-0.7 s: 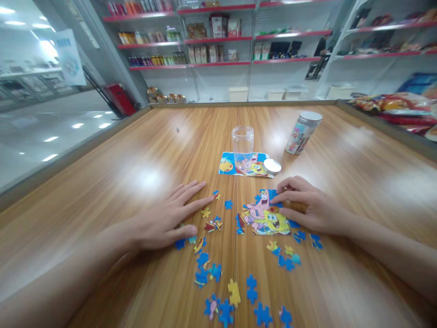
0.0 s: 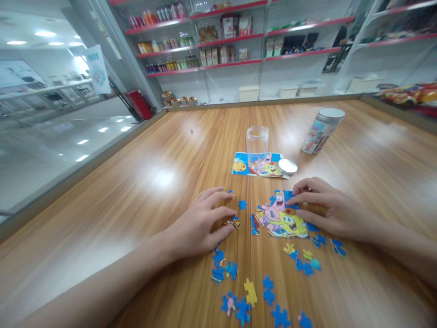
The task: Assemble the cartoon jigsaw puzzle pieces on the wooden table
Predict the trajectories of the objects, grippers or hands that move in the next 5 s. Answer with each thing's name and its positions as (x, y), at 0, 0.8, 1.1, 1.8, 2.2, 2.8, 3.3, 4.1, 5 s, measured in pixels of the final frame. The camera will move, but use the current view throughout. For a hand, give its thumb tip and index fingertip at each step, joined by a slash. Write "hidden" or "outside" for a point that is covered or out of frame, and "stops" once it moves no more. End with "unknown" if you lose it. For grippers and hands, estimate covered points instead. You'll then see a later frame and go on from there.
blue, yellow and red patterned puzzle piece: (236, 222) (237, 225) (237, 225) (237, 225) (237, 225) (237, 225) (237, 225) (238, 229) (238, 234)
left hand: (229, 228)/(236, 216) (220, 229)/(222, 229) (219, 231)/(219, 229) (218, 228)/(219, 228) (220, 227)/(220, 229) (216, 225)/(219, 224) (215, 227)/(230, 224) (229, 226)/(237, 223) (231, 228)/(234, 232)
right hand: (299, 214)/(288, 205) (299, 215)/(287, 204) (299, 214)/(287, 205) (298, 213)/(287, 206) (298, 213)/(287, 206) (299, 212)/(288, 206) (301, 209)/(291, 205) (304, 197)/(313, 213) (299, 206)/(315, 220)

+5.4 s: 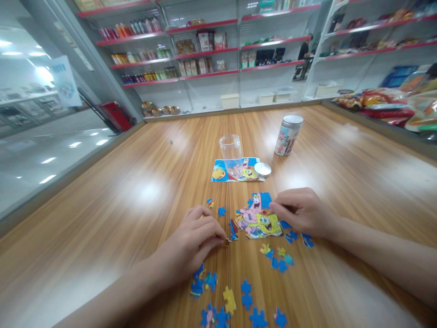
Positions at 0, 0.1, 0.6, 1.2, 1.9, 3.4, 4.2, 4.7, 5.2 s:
blue, yellow and red patterned puzzle piece: (227, 241) (231, 240) (238, 206) (237, 214) (234, 212) (236, 214) (234, 202) (231, 204) (232, 210)
left hand: (220, 237)/(224, 242) (221, 234)/(228, 237) (233, 202)/(240, 203) (228, 209)/(237, 213) (233, 217)/(236, 208) (228, 202)/(234, 198) (233, 205)/(229, 200) (220, 205)/(233, 201) (230, 211)/(229, 210)

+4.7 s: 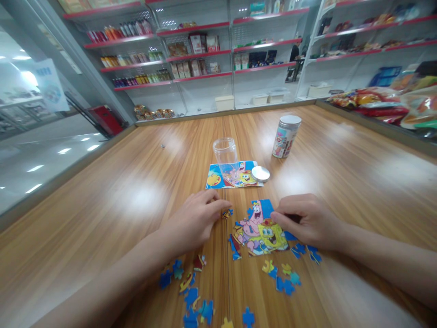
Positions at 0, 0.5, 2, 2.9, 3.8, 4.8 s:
blue, yellow and red patterned puzzle piece: (228, 213) (229, 220) (231, 218) (236, 225) (239, 230) (242, 233)
left hand: (216, 215)/(230, 209) (227, 221)/(226, 220) (226, 218)/(224, 218) (231, 223)/(233, 223) (233, 226)/(237, 228) (224, 234)/(247, 240)

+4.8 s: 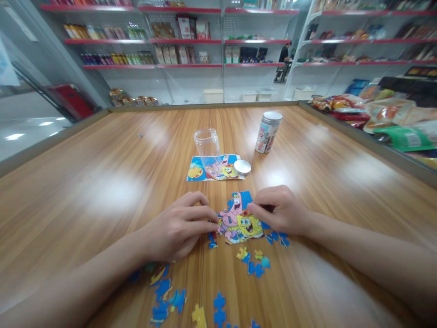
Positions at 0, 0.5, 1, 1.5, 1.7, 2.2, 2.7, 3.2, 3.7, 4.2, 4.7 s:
dark red and white puzzle piece: (174, 255) (174, 255) (174, 255) (174, 255) (174, 255) (174, 255) (174, 255) (176, 255) (199, 268) (223, 248) (222, 246)
left hand: (201, 225)/(225, 230) (206, 224)/(224, 233) (150, 189)/(149, 198) (155, 195)/(157, 199) (161, 199)/(164, 203) (188, 202)/(179, 197) (146, 256)/(130, 239) (175, 259)/(174, 243) (197, 270)/(194, 269) (218, 232)/(218, 235) (222, 255)/(226, 245)
right hand: (250, 207)/(268, 218) (261, 178)/(259, 184) (267, 185)/(271, 182) (265, 188)/(267, 191) (265, 188)/(267, 192) (264, 188)/(265, 192) (264, 187)/(265, 191) (263, 188)/(264, 192) (260, 191)/(260, 194) stops

